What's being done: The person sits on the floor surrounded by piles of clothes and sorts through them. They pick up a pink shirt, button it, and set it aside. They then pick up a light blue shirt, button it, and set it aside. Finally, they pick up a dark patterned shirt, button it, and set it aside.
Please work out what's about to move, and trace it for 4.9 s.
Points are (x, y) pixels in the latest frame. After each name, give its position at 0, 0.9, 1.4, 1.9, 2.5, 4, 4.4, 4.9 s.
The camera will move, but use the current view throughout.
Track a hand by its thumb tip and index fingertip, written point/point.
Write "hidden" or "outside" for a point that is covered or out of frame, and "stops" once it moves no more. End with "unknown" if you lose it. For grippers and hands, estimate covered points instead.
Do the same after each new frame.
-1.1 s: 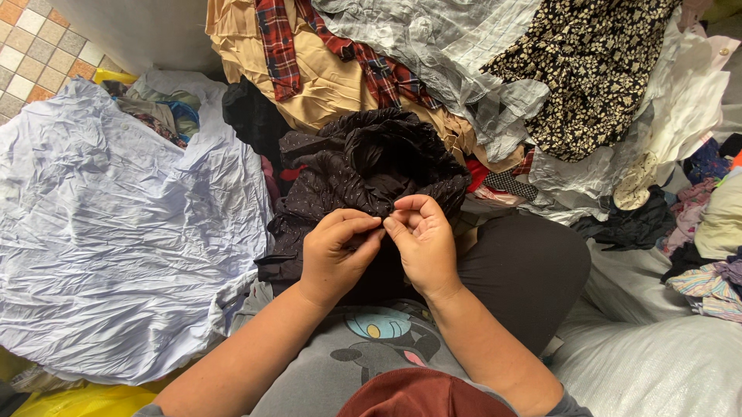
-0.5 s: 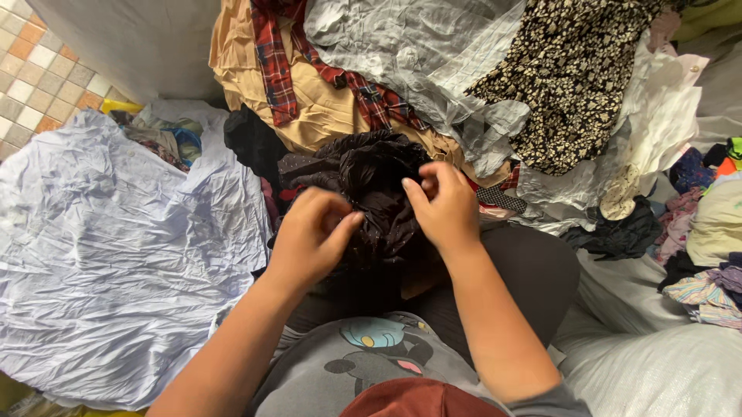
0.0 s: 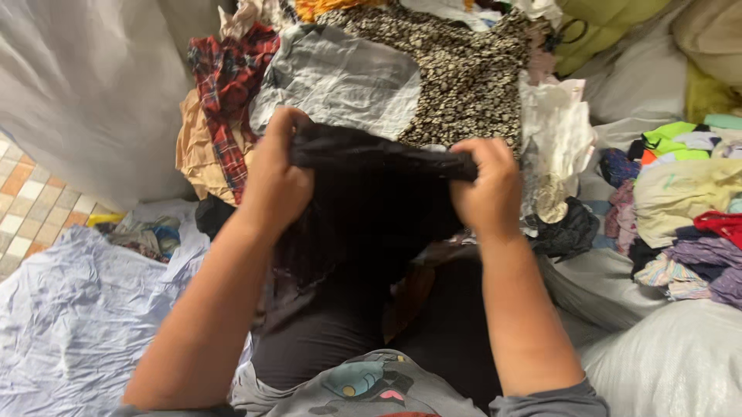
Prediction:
black speckled shirt: (369, 203) (422, 159) (436, 137) (398, 130) (378, 133) (360, 179) (357, 154) (358, 151)
left hand: (313, 170)/(314, 132) (236, 67)/(217, 45) unknown
right hand: (457, 183)/(449, 164) (631, 135)/(628, 100) outside (541, 28)/(557, 3) (407, 244)/(400, 204) (346, 315)/(337, 310) (371, 165)/(367, 152) (363, 162)/(363, 158)

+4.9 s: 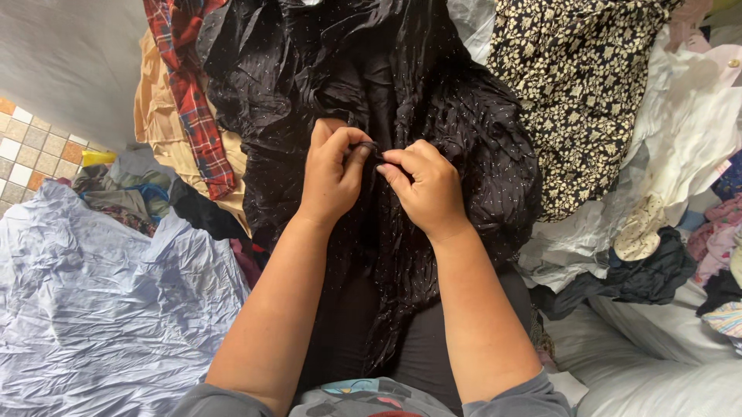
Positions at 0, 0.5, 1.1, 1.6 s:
left hand: (366, 150)/(369, 149) (384, 177)/(354, 158) (342, 183)/(341, 188) (345, 169)/(342, 154)
right hand: (382, 168)/(384, 161) (386, 154)/(388, 152) (397, 163)/(406, 162) (413, 158)/(415, 163)

